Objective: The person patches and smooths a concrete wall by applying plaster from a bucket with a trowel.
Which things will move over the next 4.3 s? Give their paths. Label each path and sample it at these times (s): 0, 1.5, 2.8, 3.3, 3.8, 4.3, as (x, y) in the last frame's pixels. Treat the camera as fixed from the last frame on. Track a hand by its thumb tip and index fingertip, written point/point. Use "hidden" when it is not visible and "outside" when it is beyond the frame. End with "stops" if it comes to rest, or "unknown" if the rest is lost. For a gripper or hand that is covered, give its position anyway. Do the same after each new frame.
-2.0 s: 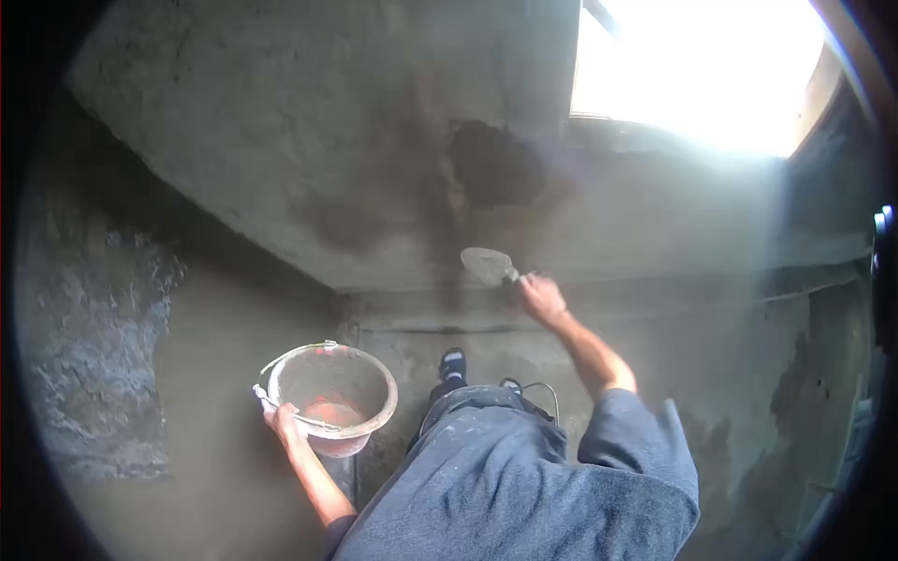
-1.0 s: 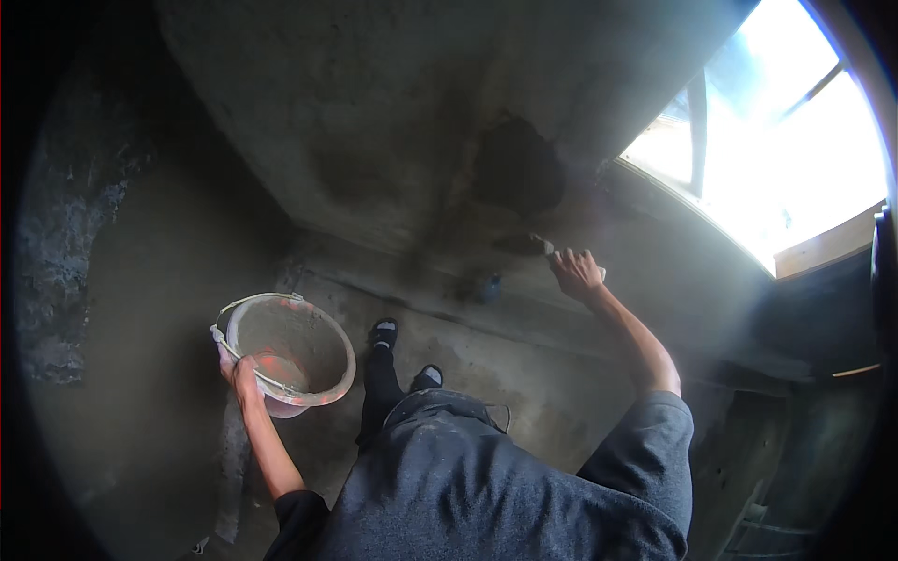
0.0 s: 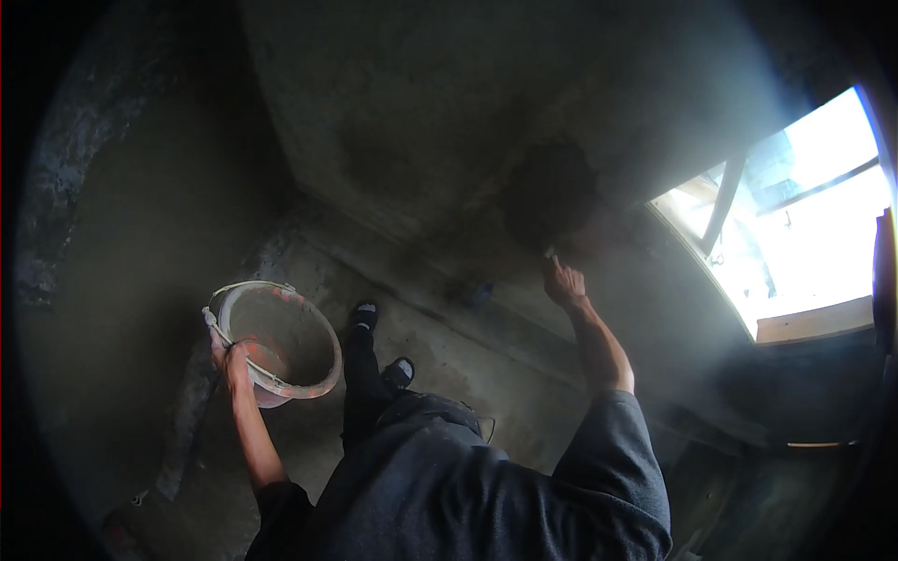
cement-coated orange bucket: (278, 342) (277, 334) (288, 328) (321, 335) (318, 351) (318, 384)
wooden-handled trowel: (542, 243) (533, 217) (398, 344) (419, 388) (487, 415) (401, 397)
left hand: (242, 346)/(212, 314) (243, 338)/(220, 306) (251, 325)/(238, 280) (257, 321)/(263, 238) (267, 299)/(300, 243) (286, 331)/(322, 269)
right hand: (550, 272)/(553, 259) (537, 253)/(544, 241) (395, 357)/(392, 363) (384, 395)/(386, 393) (445, 432)/(456, 431) (409, 446)/(416, 431)

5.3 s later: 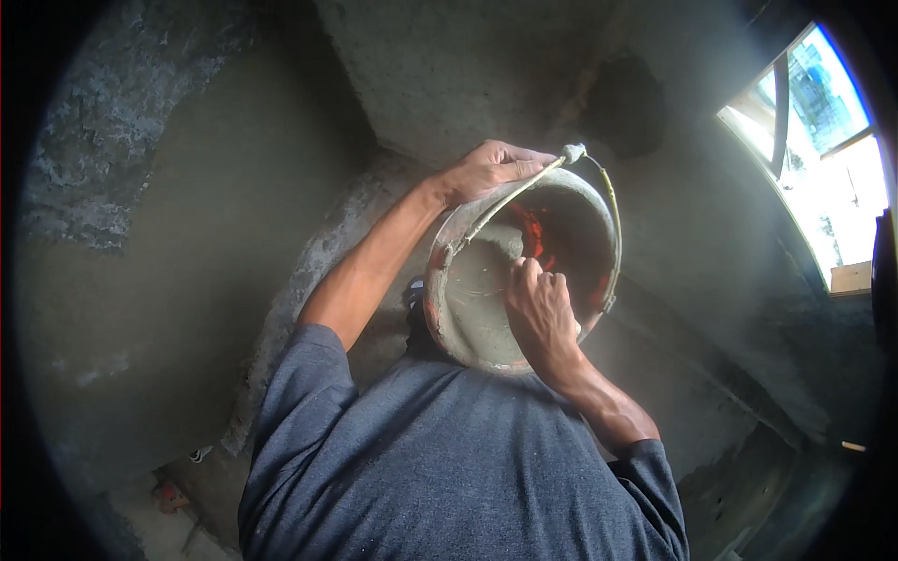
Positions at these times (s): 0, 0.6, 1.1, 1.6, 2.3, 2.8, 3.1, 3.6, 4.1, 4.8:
cement-coated orange bucket: (516, 266) (529, 267) (531, 258) (535, 248) (535, 251) (534, 256) (538, 256) (539, 259) (540, 252) (543, 247)
wooden-handled trowel: (528, 252) (543, 238) (559, 253) (544, 284) (576, 236) (567, 252) (564, 264) (530, 277) (530, 264) (537, 303)
left hand: (541, 164)/(559, 165) (535, 170)/(556, 151) (545, 164)/(562, 142) (543, 153)/(556, 130) (564, 158)/(575, 133) (571, 170)/(584, 135) (577, 171)/(591, 137) (582, 181)/(599, 143) (574, 169)/(587, 137) (584, 163)/(595, 128)
right hand: (525, 289)/(529, 270) (562, 282)/(565, 261) (593, 288)/(595, 278) (580, 314)/(583, 307) (610, 251)/(613, 242) (599, 265)/(601, 266) (597, 272)/(598, 271) (582, 288)/(566, 269) (571, 294)/(563, 264) (582, 332)/(573, 312)

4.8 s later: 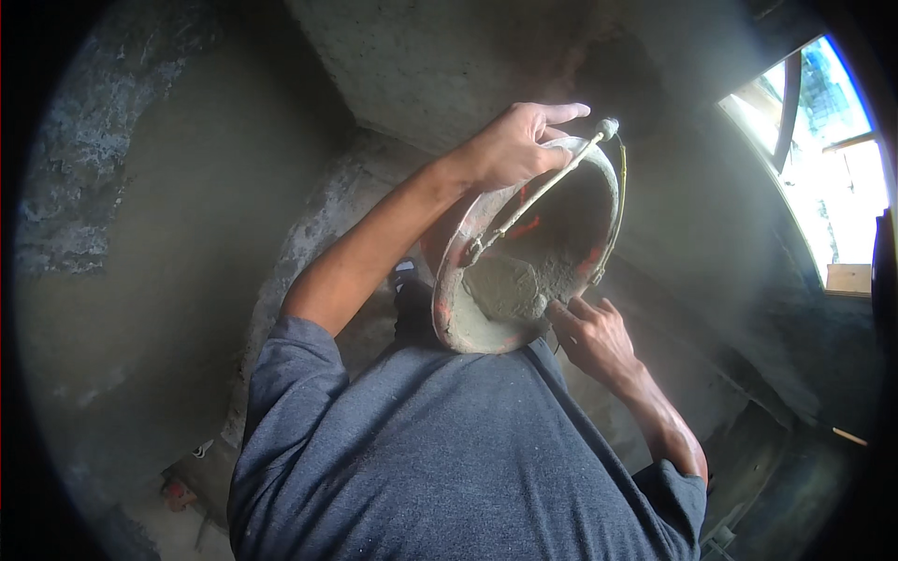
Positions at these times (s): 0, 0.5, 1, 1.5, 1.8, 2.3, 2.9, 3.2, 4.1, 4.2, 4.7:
cement-coated orange bucket: (525, 247) (541, 251) (535, 248) (524, 244) (494, 212) (433, 171) (374, 138) (363, 153) (364, 141) stops
wooden-handled trowel: (521, 295) (557, 249) (530, 256) (502, 253) (509, 221) (606, 233) (612, 313) (611, 297) (615, 241) (613, 223) (620, 235)
left hand: (572, 157)/(586, 115) (604, 173)/(615, 131) (591, 171)/(609, 123) (573, 161)/(590, 117) (484, 112)/(494, 84) (374, 85)/(381, 56) (335, 82)/(323, 39) (309, 100)/(293, 68) stops
right hand: (567, 325)/(558, 304) (599, 266)/(596, 258) (568, 275)/(571, 269) (540, 267)/(538, 256) (557, 259)/(561, 228) (582, 265)/(586, 266) (584, 332)/(589, 331) (585, 321)/(591, 320) (594, 228)/(594, 239) (587, 209)/(590, 221) (605, 217)/(601, 214)

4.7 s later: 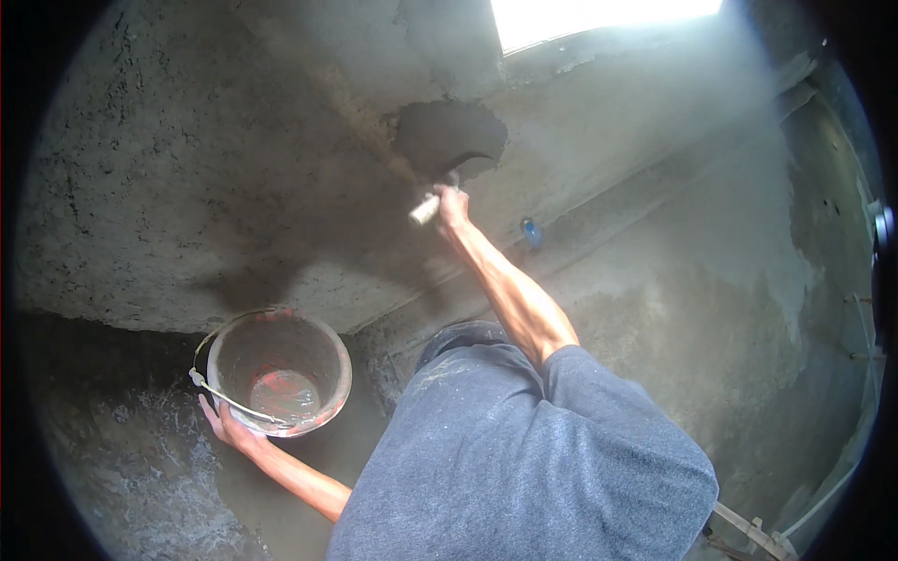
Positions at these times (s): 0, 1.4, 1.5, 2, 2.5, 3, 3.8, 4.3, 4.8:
cement-coated orange bucket: (278, 374) (289, 388) (289, 389) (297, 380) (292, 381) (293, 387) (300, 387) (300, 387) (292, 389)
wooden-handled trowel: (460, 173) (428, 135) (424, 125) (423, 147) (427, 175) (429, 101) (421, 136) (480, 181) (516, 162)
left hand: (223, 400)/(202, 394) (232, 417)/(212, 418) (231, 416)/(212, 416) (236, 415)/(217, 410) (235, 412)/(215, 410) (237, 416)/(216, 413) (245, 415)/(228, 415) (250, 419)/(237, 422) (242, 421)/(228, 422)
right hand: (434, 185)/(433, 186) (406, 155)/(412, 156) (404, 146)/(413, 145) (392, 166)/(401, 165) (408, 176)/(410, 180) (420, 118)/(425, 121) (422, 174)/(426, 158) (513, 181)/(504, 174) (546, 165)/(537, 156)

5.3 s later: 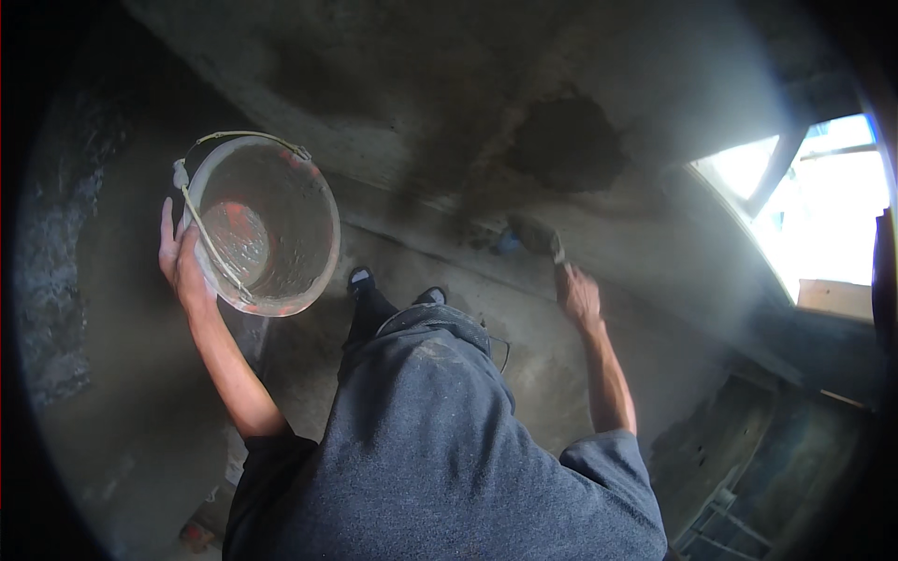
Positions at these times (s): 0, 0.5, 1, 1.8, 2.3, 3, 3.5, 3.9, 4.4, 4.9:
cement-coated orange bucket: (261, 226) (269, 216) (260, 221) (262, 222) (271, 237) (327, 262) (370, 250) (374, 286) stops
wooden-handled trowel: (544, 243) (539, 212) (571, 179) (539, 177) (273, 263) (363, 278) (386, 295) (379, 323) stops
left hand: (193, 223)/(172, 198) (191, 222)/(175, 194) (191, 223)/(173, 194) (203, 216)/(183, 179) (200, 226)/(186, 172) (211, 234)/(238, 159) (200, 257)/(213, 172) outside unknown
right hand: (562, 279)/(565, 266) (548, 243)/(553, 228) (571, 213)/(576, 199) (535, 205)/(543, 199) (310, 286)/(312, 255) (418, 295)/(432, 274) (443, 303)/(454, 288) (430, 337)/(441, 326) (429, 339)/(442, 329) (440, 339)/(453, 327)

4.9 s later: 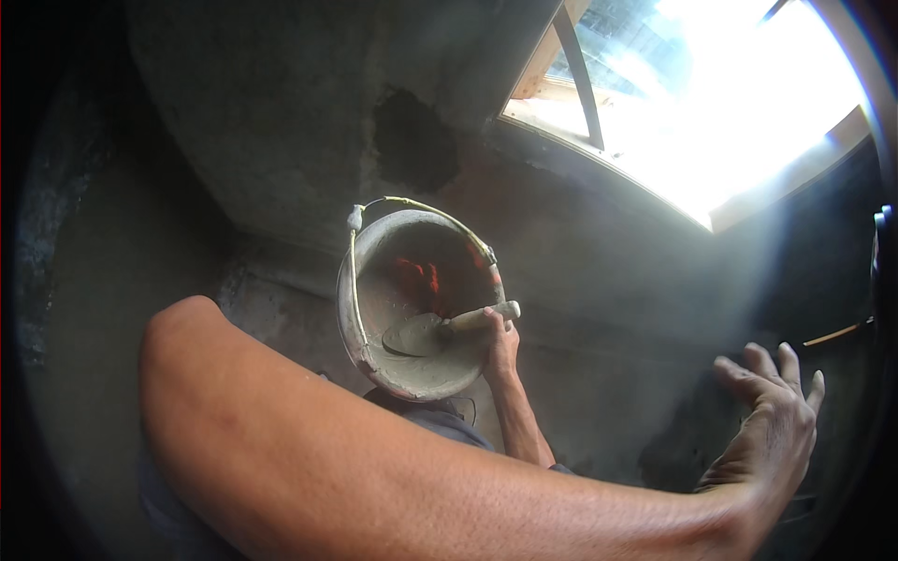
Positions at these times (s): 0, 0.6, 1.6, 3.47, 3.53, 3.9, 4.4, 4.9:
cement-coated orange bucket: (421, 303) (431, 306) (455, 300) (451, 290) (449, 278) (447, 274) (435, 265) (435, 256)
wooden-handled trowel: (439, 330) (443, 333) (425, 337) (476, 318) (460, 329) (413, 343) (406, 325) (401, 333)
left hand: (653, 354)/(686, 322) (384, 316)/(357, 271) (426, 307)/(431, 230) (390, 314)/(383, 233) (387, 312)/(375, 231) (367, 304)/(344, 223) (352, 306)/(311, 224) (338, 324)/(294, 220)
right hand: (494, 309)/(493, 308) (502, 322)/(494, 319) (465, 349)/(471, 324) (516, 361)/(516, 337) (513, 368)/(512, 347) (458, 400)/(455, 369) (454, 411)/(456, 365) (446, 415)/(444, 368)

